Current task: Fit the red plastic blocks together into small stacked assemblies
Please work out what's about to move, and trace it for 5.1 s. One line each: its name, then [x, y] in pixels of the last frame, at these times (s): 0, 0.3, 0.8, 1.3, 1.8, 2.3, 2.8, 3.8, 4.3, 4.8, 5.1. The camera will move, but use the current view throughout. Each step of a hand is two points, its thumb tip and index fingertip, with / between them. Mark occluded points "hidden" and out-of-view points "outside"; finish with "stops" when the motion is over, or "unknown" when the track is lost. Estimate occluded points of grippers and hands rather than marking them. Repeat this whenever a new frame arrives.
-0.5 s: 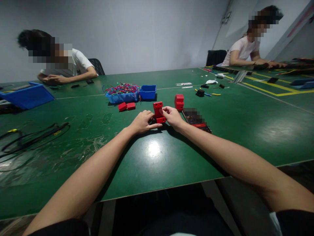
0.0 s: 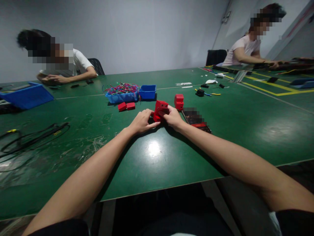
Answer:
red plastic bracket assembly: [160, 111] [161, 110] [158, 109] [157, 110] [157, 110] [158, 116] [160, 116] [158, 111] [154, 112] [151, 111] [153, 115]
left hand: [160, 124]/[155, 116] [158, 121]/[154, 113] [154, 117]/[151, 107] [152, 116]/[147, 104] [152, 116]/[151, 105] [158, 121]/[159, 110] [158, 124]/[162, 113] [155, 116]/[151, 110] [150, 117]/[147, 111] [149, 115]/[148, 112] [148, 116]/[149, 112]
right hand: [159, 113]/[158, 108] [157, 113]/[158, 109] [157, 111]/[160, 108] [158, 114]/[158, 109] [158, 116]/[157, 110] [156, 120]/[155, 110] [157, 119]/[156, 108] [161, 115]/[161, 107] [159, 115]/[159, 107] [154, 120]/[154, 103] [152, 123]/[151, 108]

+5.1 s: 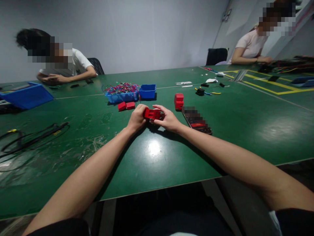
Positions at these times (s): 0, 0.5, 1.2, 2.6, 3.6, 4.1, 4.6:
left hand: [148, 116]/[149, 112] [154, 120]/[152, 111] [150, 116]/[148, 105] [149, 115]/[150, 104] [154, 122]/[155, 113] [155, 121]/[155, 112] [155, 117]/[152, 109]
right hand: [151, 122]/[151, 107] [153, 121]/[151, 111] [149, 123]/[149, 113] [160, 121]/[155, 111] [162, 120]/[157, 110] [160, 118]/[158, 106] [158, 110]/[160, 105]

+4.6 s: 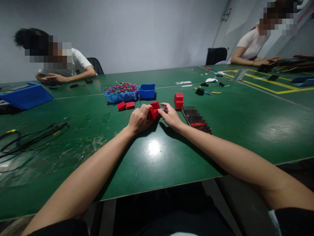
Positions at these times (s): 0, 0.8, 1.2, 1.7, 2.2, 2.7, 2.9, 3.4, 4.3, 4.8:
flat red plastic block: [121, 106] [121, 106] [121, 106] [121, 106] [122, 105] [123, 105] [123, 105] [121, 106] [124, 106] [132, 106]
flat red plastic block: [130, 105] [130, 105] [130, 105] [130, 105] [130, 105] [130, 105] [130, 105] [130, 105] [132, 105] [139, 107]
left hand: [154, 117]/[152, 108] [156, 121]/[157, 112] [160, 123]/[157, 112] [143, 108]/[139, 103] [137, 111]/[130, 104] [135, 111]/[127, 104] [135, 111]/[127, 104] [135, 111]/[126, 105] [136, 112]/[128, 105] [140, 114]/[136, 106]

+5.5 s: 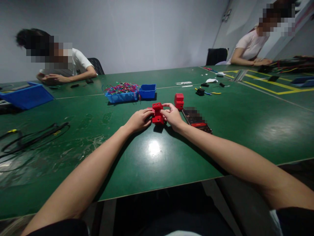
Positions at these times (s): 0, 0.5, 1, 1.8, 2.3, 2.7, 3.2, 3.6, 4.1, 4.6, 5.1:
flat red plastic block: [149, 110] [153, 111] [155, 112] [160, 112] stops
left hand: [151, 120]/[154, 114] [151, 119]/[155, 115] [154, 122]/[159, 116] [160, 131]/[154, 100] [159, 127]/[154, 98] [157, 125]/[154, 98] [158, 126]/[155, 100] stops
right hand: [160, 110]/[162, 106] [161, 109]/[164, 104] [161, 107]/[164, 102] [161, 108]/[164, 103] [157, 111]/[158, 106] [162, 115]/[156, 104] [161, 118]/[158, 111] [161, 113]/[160, 108] [164, 104]/[163, 106] [171, 99]/[164, 106] [173, 96]/[165, 107]

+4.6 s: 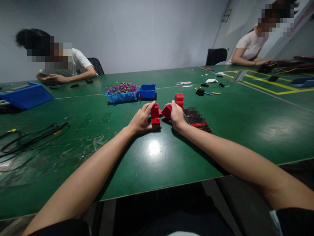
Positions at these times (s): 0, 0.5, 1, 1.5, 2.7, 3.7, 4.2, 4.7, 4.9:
right hand: [171, 99]/[165, 106] [174, 96]/[165, 107] [162, 109]/[164, 107] [162, 111]/[166, 106] [175, 95]/[168, 106] [161, 112]/[163, 106] [161, 107]/[166, 103] [159, 110]/[166, 103] [159, 107]/[166, 104]

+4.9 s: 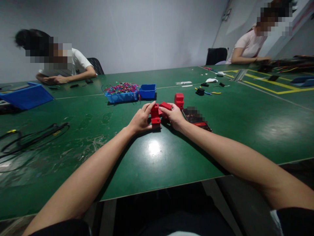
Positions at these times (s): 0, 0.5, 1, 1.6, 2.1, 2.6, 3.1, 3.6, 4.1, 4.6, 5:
right hand: [159, 107]/[165, 104] [162, 99]/[161, 106] [161, 107]/[163, 106] [167, 106]/[166, 108] [171, 99]/[169, 106] [173, 101]/[170, 106] [166, 98]/[166, 106] [162, 109]/[166, 105] [161, 114]/[162, 107] stops

